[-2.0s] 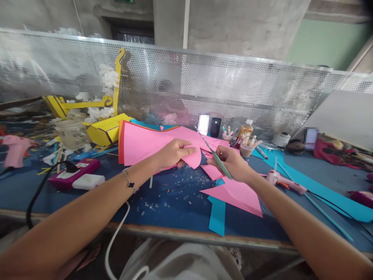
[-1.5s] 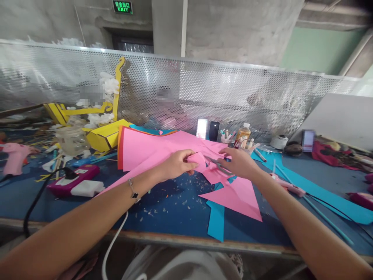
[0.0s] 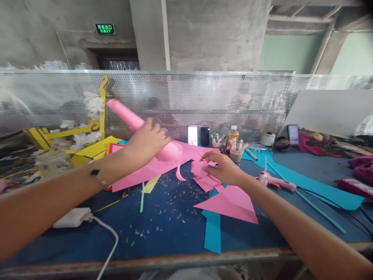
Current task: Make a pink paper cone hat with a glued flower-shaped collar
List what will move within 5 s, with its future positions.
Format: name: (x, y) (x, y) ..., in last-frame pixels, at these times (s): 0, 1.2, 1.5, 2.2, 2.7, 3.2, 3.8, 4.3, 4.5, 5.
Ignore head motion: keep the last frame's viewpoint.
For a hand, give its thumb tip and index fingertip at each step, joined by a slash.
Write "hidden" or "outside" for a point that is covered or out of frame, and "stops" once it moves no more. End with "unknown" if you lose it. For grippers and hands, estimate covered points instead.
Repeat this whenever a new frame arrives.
pink paper cone: (146, 131) (161, 146) stops
pink flower-shaped paper collar: (199, 168) (191, 168) (187, 169) (195, 173) (192, 168) (193, 172) (198, 174) (193, 157) (196, 156) (196, 156)
green-handled scissors: (213, 165) hidden hidden hidden (225, 169) hidden hidden hidden hidden hidden
left hand: (155, 144)/(165, 146) (191, 166)/(192, 167) (186, 164)/(183, 164) (199, 187)/(193, 158) (197, 179)/(193, 158) (191, 169)/(190, 162) (192, 181)/(192, 184) (187, 163)/(185, 166) (189, 165)/(185, 165) (198, 178)/(194, 159)
right hand: (204, 167)/(202, 167) (200, 169)/(196, 173) (202, 177)/(194, 176) (195, 185)/(188, 163) (194, 183)/(188, 163) (195, 178)/(194, 165) (205, 155)/(210, 155) (202, 155)/(202, 159) (204, 151)/(206, 159) (195, 162)/(206, 171)

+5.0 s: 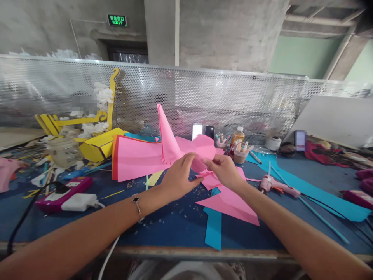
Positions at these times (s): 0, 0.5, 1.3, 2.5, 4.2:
pink paper cone: (168, 141) (168, 141) (168, 141) (168, 141) (183, 163)
left hand: (202, 176)/(200, 156) (202, 178)/(201, 158) (200, 170)/(199, 156) (174, 143)/(172, 144) (181, 161)/(184, 141)
right hand: (201, 159)/(210, 169) (195, 176)/(197, 169) (197, 176)/(199, 166) (222, 150)/(221, 147) unknown

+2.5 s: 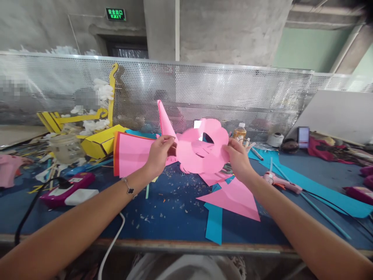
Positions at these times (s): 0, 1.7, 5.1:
pink paper cone: (167, 129) (183, 160) (179, 155)
pink flower-shaped paper collar: (202, 148) hidden (176, 193)
left hand: (175, 139)/(172, 140) (181, 158)/(185, 137) (175, 191)/(185, 164)

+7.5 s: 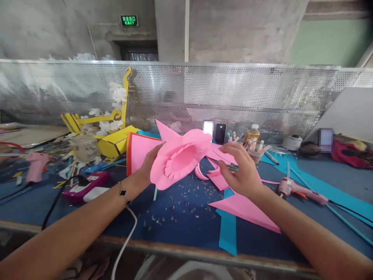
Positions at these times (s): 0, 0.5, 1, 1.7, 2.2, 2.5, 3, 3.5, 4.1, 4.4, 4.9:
pink paper cone: (174, 144) (175, 147) (178, 158) (172, 200) (167, 194) (169, 189) (174, 193) (190, 144) (211, 152) (210, 155) (207, 154)
pink flower-shaped paper collar: (181, 159) (206, 162) (220, 158) (207, 160) (208, 158) (210, 157) (208, 157) (232, 137) (204, 153) (198, 159) (195, 160)
left hand: (168, 146)/(172, 150) (182, 158)/(182, 146) (185, 165)/(184, 152) (188, 160)/(188, 160) (184, 157)/(186, 150) (184, 157)/(186, 153) (181, 155)/(185, 149) (163, 138)/(162, 139) (200, 179)/(196, 178) (189, 163)/(190, 178) (187, 158)/(185, 168)
right hand: (221, 161)/(218, 151) (206, 174)/(201, 170) (217, 158)/(211, 156) (218, 162)/(211, 162) (217, 169)/(210, 162) (217, 168)/(210, 162) (218, 169)/(212, 162) (232, 153)/(230, 154) (214, 164)/(213, 170) (211, 170)/(208, 174) (212, 172)/(205, 174)

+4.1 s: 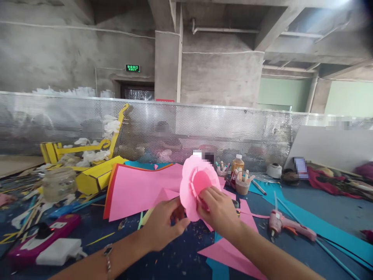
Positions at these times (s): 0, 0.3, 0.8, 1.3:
pink flower-shaped paper collar: (192, 187) (187, 193) (183, 195) (180, 196)
left hand: (189, 217)/(184, 216) (177, 199)/(177, 217) (175, 194)/(173, 204) (172, 189)/(164, 200)
right hand: (203, 198)/(202, 205) (200, 206)/(197, 211) (201, 208)/(193, 211) (203, 208)/(194, 211)

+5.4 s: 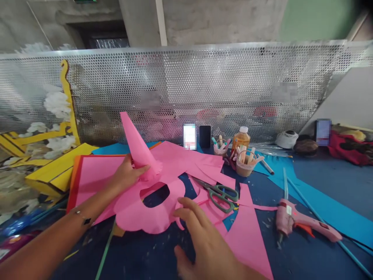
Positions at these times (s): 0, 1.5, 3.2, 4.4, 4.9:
pink paper cone: (139, 152) (110, 214) stops
pink flower-shaped paper collar: (150, 204) (159, 216) (152, 236) (147, 252) (147, 252)
green-handled scissors: (216, 193) (216, 193) (216, 193) hidden (270, 204)
pink hot glue gun: (298, 220) (321, 206) (166, 196) (152, 191) (148, 189)
left hand: (149, 161)/(140, 155) (153, 236)/(166, 205) (168, 240)/(174, 229) (160, 225)/(163, 235) (158, 224)/(163, 235)
right hand: (188, 254)/(170, 217) (307, 208)/(304, 210) (156, 211)/(167, 215) unknown

